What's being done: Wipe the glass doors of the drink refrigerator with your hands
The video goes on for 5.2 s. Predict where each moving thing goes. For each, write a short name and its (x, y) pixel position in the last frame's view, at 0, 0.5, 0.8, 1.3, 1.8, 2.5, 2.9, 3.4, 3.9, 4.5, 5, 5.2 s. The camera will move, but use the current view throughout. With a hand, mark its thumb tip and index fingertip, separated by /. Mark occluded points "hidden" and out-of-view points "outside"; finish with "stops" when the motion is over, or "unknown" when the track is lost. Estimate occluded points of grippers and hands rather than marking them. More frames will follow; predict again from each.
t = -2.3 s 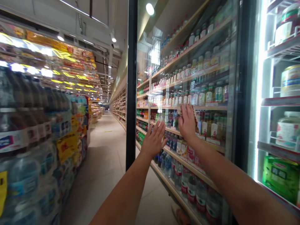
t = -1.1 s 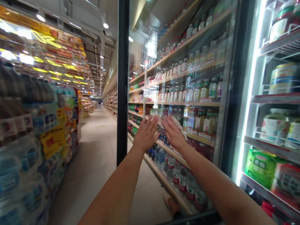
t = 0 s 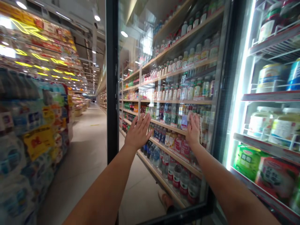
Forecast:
patterned cleaning cloth: (195, 125) (182, 126) (184, 120) (172, 133) (172, 137) (154, 152) (165, 137) (163, 124) (158, 129) (162, 126) (157, 127) (151, 116)
left hand: (152, 130)/(151, 116) (152, 131)/(151, 116) (152, 131)/(151, 116) (152, 131)/(151, 117) (152, 131)/(151, 116) (148, 130)/(151, 117) (149, 130)/(151, 117) (149, 131)/(152, 118) (157, 143)/(158, 134) (167, 136)/(175, 130) (162, 134)/(170, 127) (158, 125)/(166, 116)
right hand: (189, 124)/(189, 114) (179, 127)/(180, 117) (180, 122)/(181, 111) (166, 136)/(162, 127) (165, 141)/(162, 131) (156, 141)/(146, 139) (161, 143)/(153, 136) (161, 128)/(161, 116) (178, 128)/(181, 116) (178, 133)/(183, 123) stops

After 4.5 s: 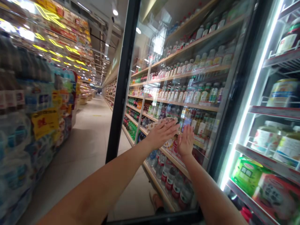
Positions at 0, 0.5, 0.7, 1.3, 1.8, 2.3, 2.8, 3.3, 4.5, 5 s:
patterned cleaning cloth: (165, 126) (160, 126) (156, 114) (151, 109) (149, 111) (151, 120) (152, 127) (149, 128) (151, 119) (147, 122)
left hand: (169, 135)/(177, 131) (163, 133)/(172, 128) (161, 123)/(170, 116) (155, 119)/(163, 109) (154, 121)/(163, 114) (155, 128)/(165, 123) (153, 138)/(165, 134) (152, 140)/(162, 136) (158, 131)/(164, 120) (154, 135)/(163, 125)

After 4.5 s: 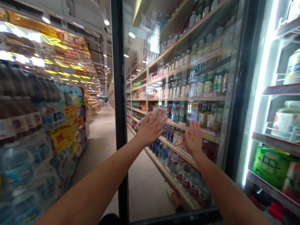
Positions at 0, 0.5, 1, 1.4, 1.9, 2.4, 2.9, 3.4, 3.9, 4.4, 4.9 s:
patterned cleaning cloth: (154, 121) (150, 124) (157, 129) (154, 124) (156, 130) (153, 120) (152, 122) (152, 123) (154, 124) (169, 113) (165, 118)
left hand: (162, 131)/(167, 119) (160, 135)/(166, 125) (161, 138)/(172, 132) (160, 132)/(169, 125) (159, 139)/(169, 134) (157, 130)/(167, 123) (158, 131)/(165, 121) (157, 130)/(164, 121) (157, 131)/(160, 120) stops
right hand: (186, 132)/(191, 122) (186, 132)/(189, 121) (185, 132)/(189, 121) (185, 132)/(191, 122) (185, 133)/(190, 123) (185, 133)/(190, 123) (185, 133)/(190, 123) (182, 131)/(186, 120) (153, 131)/(151, 125) (172, 120)/(169, 110) (168, 126)/(162, 119)

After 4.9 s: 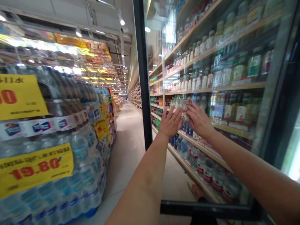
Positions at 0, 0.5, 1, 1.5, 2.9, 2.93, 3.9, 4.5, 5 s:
patterned cleaning cloth: (187, 110) (196, 109) (215, 103) (207, 103) (189, 146) (198, 144) (198, 149) (186, 131) (176, 117)
left hand: (181, 121)/(183, 110) (181, 121)/(183, 110) (180, 121)/(183, 110) (179, 121)/(183, 109) (180, 121)/(186, 108) (180, 121)/(186, 109) (173, 151)/(175, 140) (173, 161)/(174, 152) (174, 175)/(176, 165)
right hand: (191, 118)/(185, 110) (192, 119)/(188, 109) (210, 109)/(213, 95) (201, 108)/(205, 95) (191, 155)/(181, 145) (198, 152)/(191, 142) (198, 155)/(193, 143) (186, 140)/(181, 127) (176, 126)/(168, 115)

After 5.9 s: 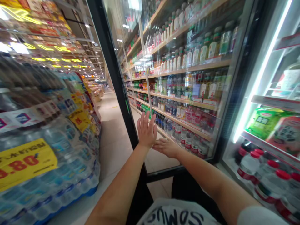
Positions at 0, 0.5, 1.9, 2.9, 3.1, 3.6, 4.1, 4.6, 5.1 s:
patterned cleaning cloth: (160, 144) (190, 115) hidden (182, 109) (174, 108) (170, 102) (163, 99) (160, 108) (169, 106)
right hand: (159, 149)/(153, 149) (186, 121)/(186, 110) unknown

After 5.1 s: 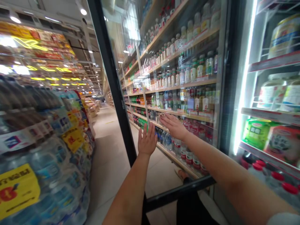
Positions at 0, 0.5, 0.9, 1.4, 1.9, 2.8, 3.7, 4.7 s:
patterned cleaning cloth: (167, 121) (182, 120) (198, 114) (188, 131) (181, 117) (175, 113) (164, 100) (163, 100)
left hand: (156, 135)/(155, 124) (156, 134)/(154, 124) (156, 135)/(154, 124) (156, 134)/(154, 124) (156, 134)/(154, 124) (156, 135)/(154, 124) (181, 150)/(176, 144) (177, 148)/(174, 143)
right hand: (169, 125)/(160, 119) (182, 124)/(175, 116) (193, 117)/(196, 107) (184, 136)/(187, 125) (175, 122)/(178, 111) (170, 119)/(173, 107) (160, 110)/(161, 98) (161, 109)/(161, 98)

